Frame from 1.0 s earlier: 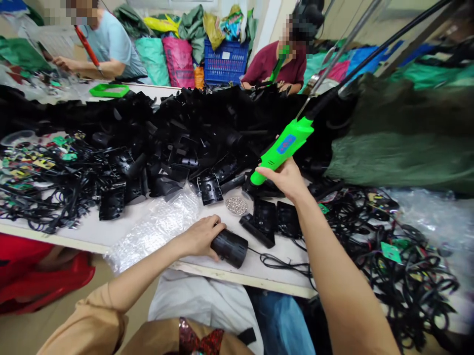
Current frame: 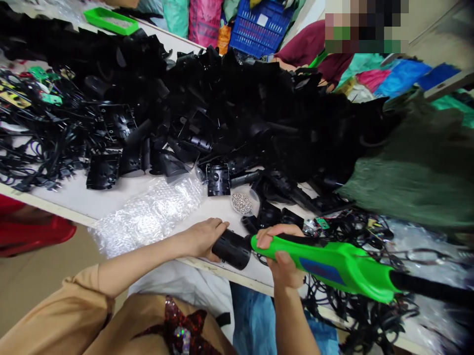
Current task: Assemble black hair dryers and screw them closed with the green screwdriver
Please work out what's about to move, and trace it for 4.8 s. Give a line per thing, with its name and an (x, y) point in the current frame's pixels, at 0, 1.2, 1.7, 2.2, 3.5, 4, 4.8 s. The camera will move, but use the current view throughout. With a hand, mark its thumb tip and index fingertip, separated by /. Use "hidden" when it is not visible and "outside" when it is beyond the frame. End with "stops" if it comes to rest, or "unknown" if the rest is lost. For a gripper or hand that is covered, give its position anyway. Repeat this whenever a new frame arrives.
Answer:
green electric screwdriver: (322, 264) (326, 255) (387, 292) (327, 261) (288, 226) (373, 277) (347, 279)
right hand: (282, 251)/(274, 234) (284, 238)/(273, 223) (359, 301)/(331, 230) (300, 262)/(270, 222) (263, 227)/(242, 209) (354, 277)/(300, 229) (320, 276)/(284, 231)

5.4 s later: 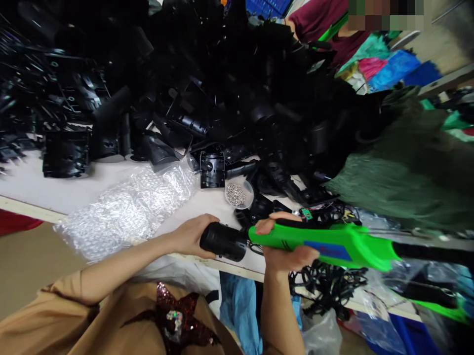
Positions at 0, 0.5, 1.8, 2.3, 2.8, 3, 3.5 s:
green electric screwdriver: (322, 245) outside outside (281, 328) (337, 343) (368, 351) (355, 341)
right hand: (317, 258)/(276, 219) outside/(311, 289) outside/(275, 305) outside/(230, 280) unknown

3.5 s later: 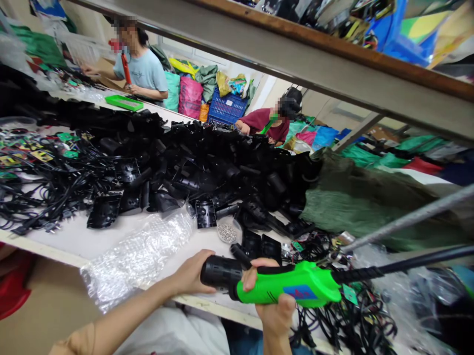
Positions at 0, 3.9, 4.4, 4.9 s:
green electric screwdriver: (289, 285) hidden hidden (301, 276)
left hand: (214, 293)/(216, 255) (217, 302)/(219, 261) (216, 307)/(218, 259) (213, 301)/(217, 255)

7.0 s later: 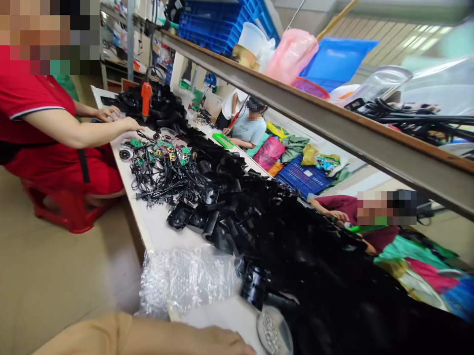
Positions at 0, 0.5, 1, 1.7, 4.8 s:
left hand: outside/(256, 352) (260, 258)/(254, 209) (282, 201)/(273, 176) outside/(247, 325) outside/(244, 343)

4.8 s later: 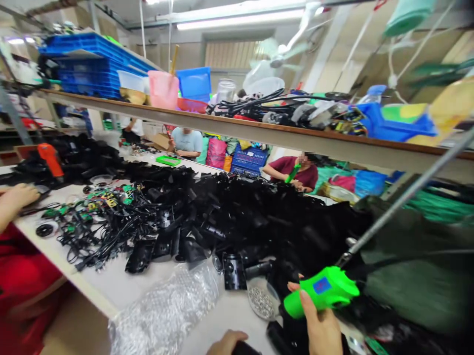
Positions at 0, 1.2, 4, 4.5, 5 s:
black hair dryer body with cord: (246, 350) (273, 336) (241, 352) (243, 347) (245, 350)
green electric screwdriver: (320, 292) (316, 258) hidden outside outside
left hand: outside/(246, 336) (260, 327)/(247, 292) outside/(229, 317) (250, 351)/(228, 312) outside/(233, 315)
right hand: (300, 290)/(295, 284) outside/(282, 324) unknown

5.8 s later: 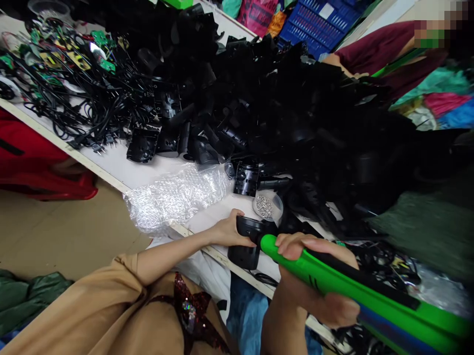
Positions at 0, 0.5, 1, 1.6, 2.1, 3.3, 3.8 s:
black hair dryer body with cord: (246, 242) (243, 239) (240, 240) (240, 238) (243, 239) (244, 252) (247, 240)
green electric screwdriver: (363, 298) (365, 300) (379, 319) (399, 346) (337, 294) (378, 305) hidden
left hand: (255, 245)/(243, 216) (251, 243)/(240, 214) (245, 243)/(240, 215) (245, 242)/(239, 214) (249, 245)/(240, 215) (226, 249)/(257, 232) (240, 246)/(255, 233)
right hand: (366, 310)/(319, 248) (348, 307)/(308, 247) unknown

